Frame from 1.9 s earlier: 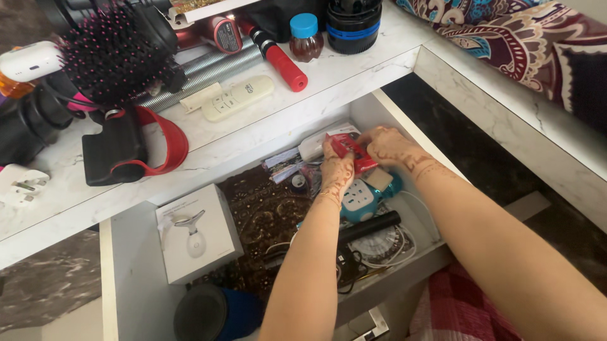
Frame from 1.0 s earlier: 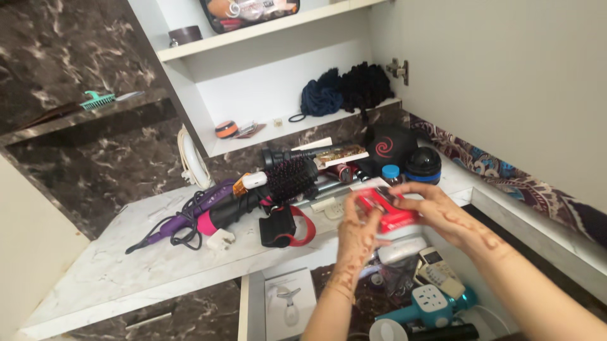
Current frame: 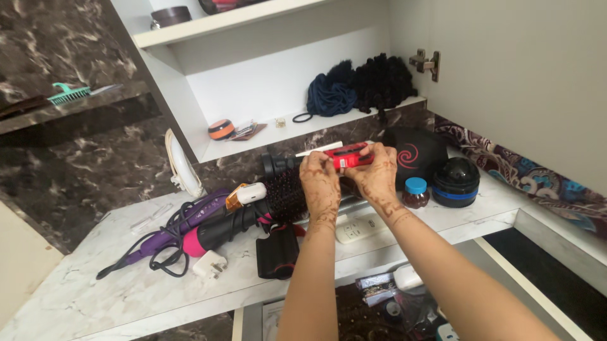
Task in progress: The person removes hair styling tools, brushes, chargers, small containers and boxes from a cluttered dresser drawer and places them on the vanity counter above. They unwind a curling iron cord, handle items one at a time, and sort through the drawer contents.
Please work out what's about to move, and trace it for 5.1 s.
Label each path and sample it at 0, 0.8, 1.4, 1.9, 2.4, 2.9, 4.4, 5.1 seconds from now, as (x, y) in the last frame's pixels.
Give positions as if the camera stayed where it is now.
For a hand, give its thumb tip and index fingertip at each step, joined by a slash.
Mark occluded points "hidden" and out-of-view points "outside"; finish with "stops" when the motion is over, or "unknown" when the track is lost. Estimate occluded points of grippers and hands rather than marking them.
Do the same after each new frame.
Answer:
small cream remote: hidden hidden hidden (464, 311) (459, 309) (444, 284) (353, 145) (352, 141)
left hand: (327, 161)/(326, 157) (361, 183)/(361, 172) (427, 308)/(428, 297) (443, 315)/(440, 306) (456, 321)/(436, 301) (426, 297)/(419, 274) (338, 152)/(330, 147) (358, 188)/(357, 174)
right hand: (345, 168)/(362, 152) (373, 173)/(370, 169) (437, 289)/(428, 287) (474, 317)/(459, 299) (479, 329)/(463, 298) (461, 279)/(442, 275) (377, 145)/(375, 140) (388, 166)/(376, 161)

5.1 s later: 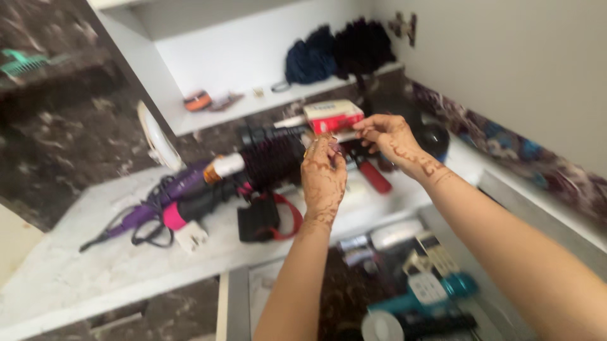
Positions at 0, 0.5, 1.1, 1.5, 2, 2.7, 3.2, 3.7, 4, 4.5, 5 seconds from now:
teal karaoke microphone: (427, 292) (427, 292) (427, 292) (429, 301) (415, 277) (262, 211) (196, 172) (207, 153) (210, 158) (200, 160) (189, 164)
left hand: (336, 155)/(335, 142) (393, 270)/(387, 260) (374, 311)/(376, 304) (383, 326)/(379, 309) (366, 293)/(363, 283) (205, 231)/(194, 220) (150, 196)/(134, 196) (172, 177)/(157, 173) (178, 183)/(157, 176) (174, 191)/(150, 179) (304, 213)/(309, 216)
right hand: (366, 133)/(355, 129) (410, 252)/(399, 247) (469, 282)/(442, 268) (483, 320)/(464, 300) (464, 288)/(434, 257) (316, 205)/(314, 182) (234, 163)/(243, 140) (245, 149)/(244, 125) (241, 150)/(241, 129) (235, 146)/(235, 128) (330, 207)/(321, 207)

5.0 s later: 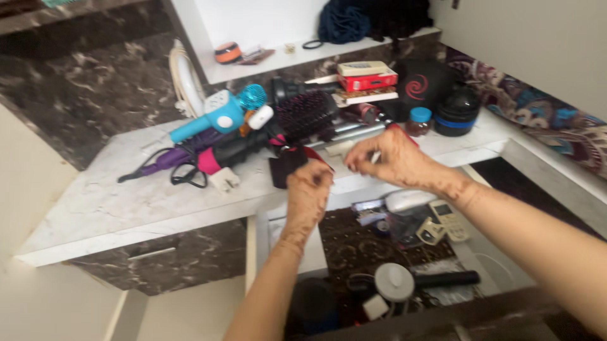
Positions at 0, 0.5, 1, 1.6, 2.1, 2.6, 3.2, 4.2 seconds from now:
cream plastic remote holder: (430, 230) (430, 230) (430, 230) (430, 243) (402, 208) (321, 102) (294, 85) (294, 87)
left hand: (329, 170)/(332, 173) (414, 244)/(412, 247) (410, 238)/(411, 235) (414, 233)/(414, 236) (392, 199)/(389, 198) (322, 121)/(303, 111) (295, 102)/(284, 90) (371, 172)/(370, 166)
right hand: (357, 163)/(348, 163) (428, 226)/(423, 222) (439, 246)/(434, 234) (423, 242)/(424, 245) (400, 205)/(397, 203) (333, 108)/(339, 103) (306, 91)/(313, 87) (383, 157)/(375, 155)

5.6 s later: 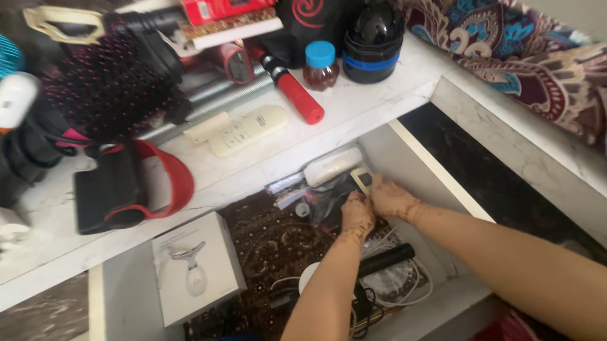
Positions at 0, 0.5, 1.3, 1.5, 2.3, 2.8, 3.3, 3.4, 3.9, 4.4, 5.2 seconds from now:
cream remote with screen: (365, 184) (348, 176) (166, 11) outside (143, 2) outside stops
clear plastic bag with black items: (329, 200) (329, 200) (329, 200) (329, 200) (329, 200) (329, 200) (329, 200) (329, 200) (342, 198) (341, 198) (338, 173)
left hand: (371, 195)/(367, 199) (356, 172)/(351, 181) (184, 30)/(139, 11) (150, 25)/outside (148, 25)/(140, 4) (199, 63)/(196, 44) (314, 213)/(306, 204) (316, 219)/(304, 208) (318, 217)/(316, 216) (316, 204)/(316, 210) (287, 171)/(293, 174)
right hand: (367, 199)/(378, 182) (359, 198)/(353, 171) (197, 54)/(209, 13) (183, 27)/outside (199, 25)/outside (209, 48)/(206, 38) (340, 184)/(333, 184) (354, 186)/(346, 183) (363, 194)/(373, 187) (362, 178)/(365, 188) (375, 147)/(368, 145)

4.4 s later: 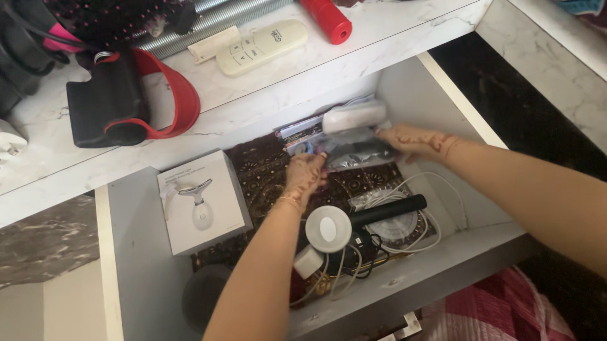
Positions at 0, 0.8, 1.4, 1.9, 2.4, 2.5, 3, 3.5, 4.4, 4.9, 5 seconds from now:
clear plastic bag with black items: (353, 149) (359, 112) outside outside outside outside outside stops
small round blue metallic speaker: (302, 152) (302, 152) (302, 152) (302, 152) (302, 152) (302, 152) (302, 152) (309, 153) (319, 155) (324, 161) (321, 155)
left hand: (326, 154)/(325, 162) (301, 108)/(306, 115) outside outside outside outside outside (315, 163)/(314, 156) (320, 177)/(302, 143) (330, 169)/(320, 157) (323, 164)/(312, 149)
right hand: (377, 130)/(378, 142) (400, 89)/(391, 87) outside outside outside outside outside (346, 133)/(335, 134) (337, 170)/(319, 144) (332, 177)/(317, 156) (332, 166)/(315, 146)

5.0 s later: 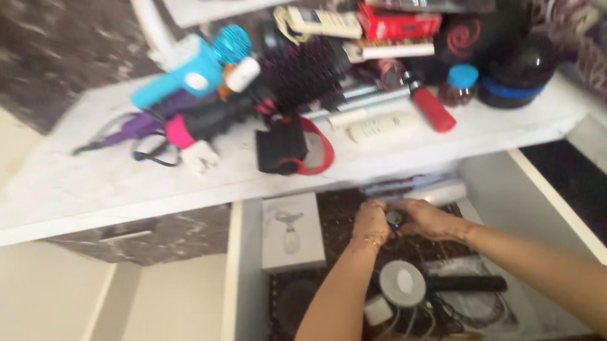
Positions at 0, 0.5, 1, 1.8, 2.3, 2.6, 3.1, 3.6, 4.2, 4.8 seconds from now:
small round blue metallic speaker: (394, 220) (342, 191) (247, 144) (240, 141) (230, 146) stops
white oblong case: (438, 194) (438, 194) (438, 194) (438, 194) (438, 194) (438, 194) (438, 194) (434, 213) (451, 208) (423, 89)
left hand: (392, 229)/(384, 213) (340, 213)/(329, 182) (248, 163)/(235, 139) (235, 162)/(224, 123) (364, 221)/(367, 210) (385, 229)/(382, 220) (401, 221)/(390, 199) (409, 230)/(394, 199) (408, 227)/(390, 197) (357, 119)/(346, 87)
right hand: (402, 233)/(388, 210) (356, 209)/(338, 178) (259, 157)/(251, 129) (255, 149)/(247, 122) (411, 196)/(405, 193) (450, 202)/(443, 192) (451, 215)/(446, 179) (452, 235)/(443, 210) (461, 220)/(444, 195) (438, 126)/(417, 77)

